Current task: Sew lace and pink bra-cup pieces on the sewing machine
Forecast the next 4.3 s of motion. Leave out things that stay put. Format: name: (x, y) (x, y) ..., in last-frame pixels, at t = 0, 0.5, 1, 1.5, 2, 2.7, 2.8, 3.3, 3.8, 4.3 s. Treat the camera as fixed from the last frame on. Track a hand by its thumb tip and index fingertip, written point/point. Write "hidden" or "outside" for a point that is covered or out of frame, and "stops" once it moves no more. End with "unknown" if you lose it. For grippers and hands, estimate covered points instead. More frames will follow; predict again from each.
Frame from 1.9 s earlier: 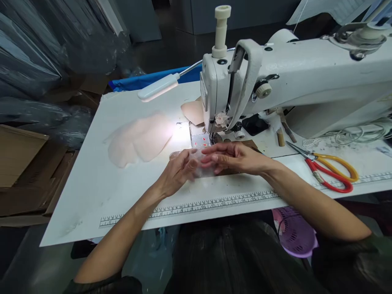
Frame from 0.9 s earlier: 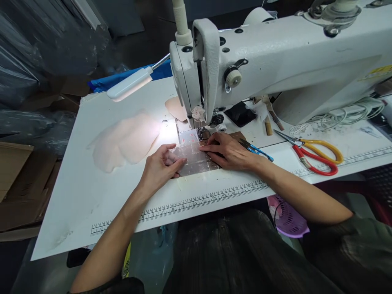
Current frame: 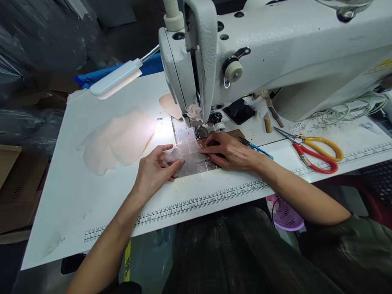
sheer pale pink fabric piece: (187, 154) (187, 156) (189, 156) (196, 155) (192, 156) (194, 157) (194, 157) (193, 157) (197, 155) (196, 153)
left hand: (186, 162)/(175, 148) (186, 161)/(175, 148) (183, 159)/(175, 147) (198, 157)/(199, 150) (193, 147)/(195, 138) (195, 151)/(195, 138) (195, 152)/(196, 138) (197, 151)/(195, 138) (196, 159)/(197, 151) (196, 154)/(196, 144)
right hand: (210, 156)/(199, 155) (214, 164)/(202, 162) (213, 165)/(203, 164) (213, 165)/(202, 162) (208, 156)/(199, 151) (208, 155)/(199, 151) (208, 155)/(199, 151) (209, 156)/(199, 151) (210, 156)/(199, 150) (209, 153)/(198, 147)

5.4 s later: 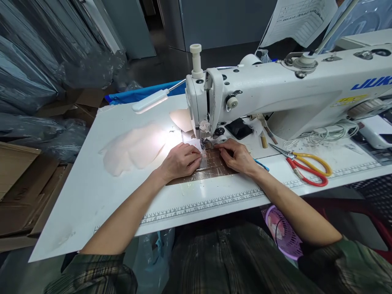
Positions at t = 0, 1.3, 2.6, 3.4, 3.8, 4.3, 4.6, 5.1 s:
sheer pale pink fabric piece: (199, 153) (198, 156) (199, 152) (199, 153) (195, 148) (194, 146) (193, 145) (191, 141)
left hand: (200, 159)/(200, 161) (199, 146)/(199, 149) (199, 165)/(202, 165) (202, 169)/(203, 168) (202, 170)/(201, 167) (203, 170)/(202, 160) (202, 169)/(202, 156) (202, 167)/(201, 152)
right hand: (222, 151)/(213, 150) (207, 150)/(208, 144) (214, 154)/(204, 154) (213, 157)/(203, 156) (212, 158)/(203, 154) (211, 160)/(202, 154) (211, 160)/(203, 156) (213, 155)/(205, 150)

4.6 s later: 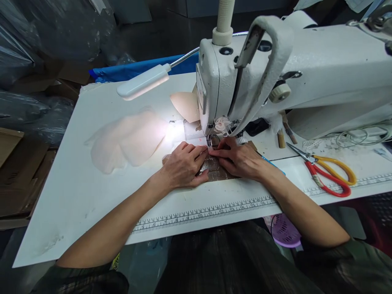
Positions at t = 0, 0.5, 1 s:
left hand: (208, 170)/(208, 155) (207, 168)/(207, 149) (209, 166)/(206, 145)
right hand: (218, 160)/(209, 153) (222, 155)/(212, 148) (224, 141)/(220, 146)

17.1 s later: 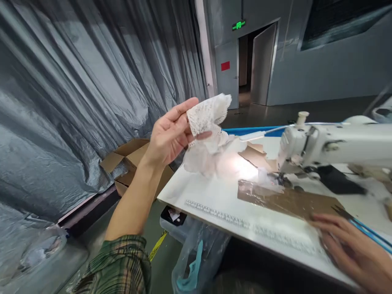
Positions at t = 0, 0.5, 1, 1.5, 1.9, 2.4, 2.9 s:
white lace bunch: (207, 117) outside outside outside outside outside outside
white lace cup piece: (205, 145) (303, 230) (287, 219) stops
left hand: (189, 115)/(193, 104) outside/(369, 263) outside/(305, 258) outside outside outside outside
right hand: (320, 238)/(310, 228) outside outside outside outside outside outside

